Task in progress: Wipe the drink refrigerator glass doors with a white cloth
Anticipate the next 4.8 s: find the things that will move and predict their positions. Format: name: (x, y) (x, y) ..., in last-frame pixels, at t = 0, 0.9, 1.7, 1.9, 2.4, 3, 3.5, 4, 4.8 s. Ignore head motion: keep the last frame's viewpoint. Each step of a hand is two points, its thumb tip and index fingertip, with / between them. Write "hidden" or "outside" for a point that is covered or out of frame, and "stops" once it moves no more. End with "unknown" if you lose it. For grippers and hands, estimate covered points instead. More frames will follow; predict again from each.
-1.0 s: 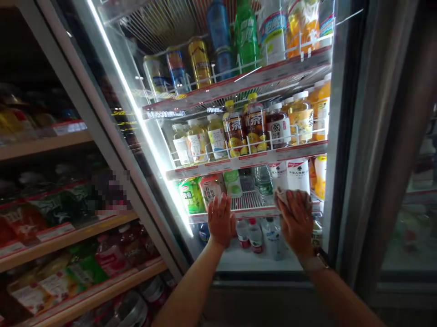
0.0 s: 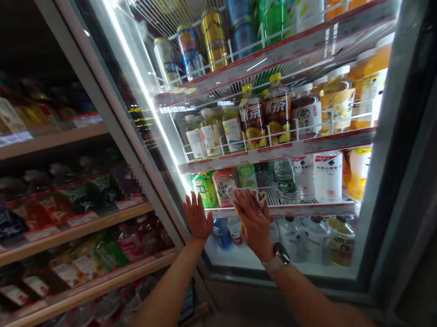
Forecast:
white cleaning cloth: (250, 200) (381, 204) (232, 222) (214, 179) (231, 227) (208, 210) (216, 214) (211, 240) (192, 214)
left hand: (211, 211)/(198, 197) (211, 209)/(197, 193) (211, 212)/(201, 197) (211, 212)/(202, 197) (218, 217)/(205, 197) (203, 226)/(188, 209) (231, 219)/(209, 203) (218, 238)/(203, 228) (202, 215)/(185, 205)
right hand: (242, 214)/(230, 199) (351, 217)/(368, 197) (237, 231)/(221, 229) (219, 193)/(200, 187) (233, 240)/(220, 237) (214, 225)/(193, 209) (235, 198)/(216, 185) (231, 200)/(214, 186) (230, 199)/(213, 185)

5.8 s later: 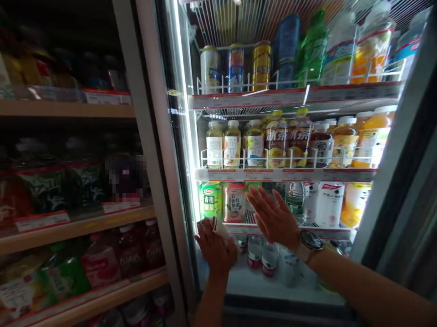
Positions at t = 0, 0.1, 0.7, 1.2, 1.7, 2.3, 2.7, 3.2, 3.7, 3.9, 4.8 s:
white cleaning cloth: (220, 233) (215, 248) (223, 222) (204, 236) (223, 218) (199, 236) (227, 214) (211, 259) (217, 224) (220, 212) (226, 204)
left hand: (228, 237)/(214, 223) (223, 250)/(215, 235) (234, 226)/(229, 210) (214, 241)/(206, 227) (234, 224)/(226, 207) (211, 236)/(192, 227) (237, 221)/(228, 204) (219, 263)/(212, 247) (226, 230)/(213, 215) (232, 217)/(217, 202) (236, 211)/(230, 195)
right hand: (256, 214)/(247, 197) (257, 215)/(248, 196) (240, 227)/(241, 209) (242, 228)/(241, 208) stops

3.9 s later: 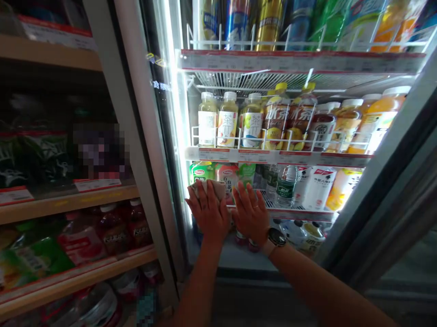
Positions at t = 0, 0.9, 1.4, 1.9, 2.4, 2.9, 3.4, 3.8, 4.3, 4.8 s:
white cleaning cloth: (210, 193) (217, 184) (217, 223) (194, 192) (224, 206) (223, 209) (236, 186) (239, 226) (236, 186) (234, 221)
left hand: (222, 198)/(207, 182) (226, 192)/(221, 174) (225, 227)/(230, 218) (208, 201)/(200, 184) (231, 215)/(224, 198) (213, 228)/(194, 209) (215, 218)/(201, 202) (213, 219)/(201, 203) (212, 222)/(202, 205) (213, 224)/(203, 206)
right hand: (233, 208)/(234, 190) (234, 207)/(232, 188) (236, 207)/(231, 188) (235, 206)/(231, 188) (242, 210)/(237, 190) (211, 224)/(201, 206) (238, 201)/(221, 189) (240, 234)/(225, 232) (238, 197)/(219, 188) (235, 231)/(219, 228)

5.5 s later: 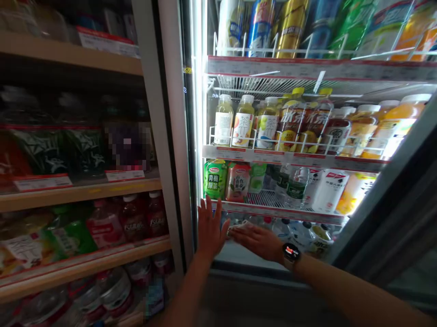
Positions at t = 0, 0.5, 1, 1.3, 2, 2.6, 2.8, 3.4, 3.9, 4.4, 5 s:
white cleaning cloth: (242, 231) (276, 145) (250, 223) (300, 172) (328, 194) (364, 198) (337, 200) (334, 203) (337, 204) (281, 210) (384, 214)
left hand: (227, 219)/(219, 201) (227, 214)/(212, 202) (225, 213)/(218, 197) (252, 194)/(250, 175) (250, 195)/(251, 177) (252, 208)/(250, 191) stops
right hand: (245, 241)/(231, 237) (268, 163)/(263, 142) (255, 230)/(237, 227) (292, 185)/(299, 168) (307, 203)/(324, 189) (335, 203)/(365, 189) (312, 205)/(336, 191) (317, 213)/(327, 197) (310, 209)/(334, 197) (276, 219)/(272, 207) (355, 215)/(386, 205)

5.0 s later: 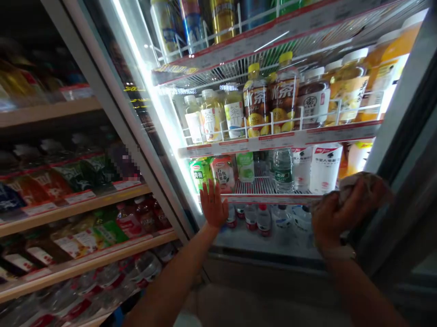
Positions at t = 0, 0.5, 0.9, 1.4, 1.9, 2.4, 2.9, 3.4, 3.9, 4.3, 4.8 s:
white cleaning cloth: (362, 191) (241, 202) (258, 209) (284, 185) (250, 211) (374, 186) (258, 190) (269, 192) (322, 179) (237, 198) (298, 190)
right hand: (331, 196)/(363, 181) (237, 211)/(229, 200) (261, 218)/(248, 207) (266, 196)/(273, 180) (252, 220)/(239, 212) (337, 191)/(381, 177) (243, 202)/(246, 189) (260, 204)/(260, 190) (289, 194)/(309, 178) (231, 208)/(224, 196) (282, 202)/(287, 188)

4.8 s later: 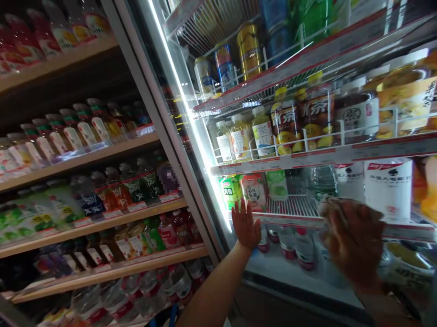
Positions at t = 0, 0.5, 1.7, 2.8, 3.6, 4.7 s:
white cleaning cloth: (350, 213) hidden outside (323, 207) (356, 203) (283, 213)

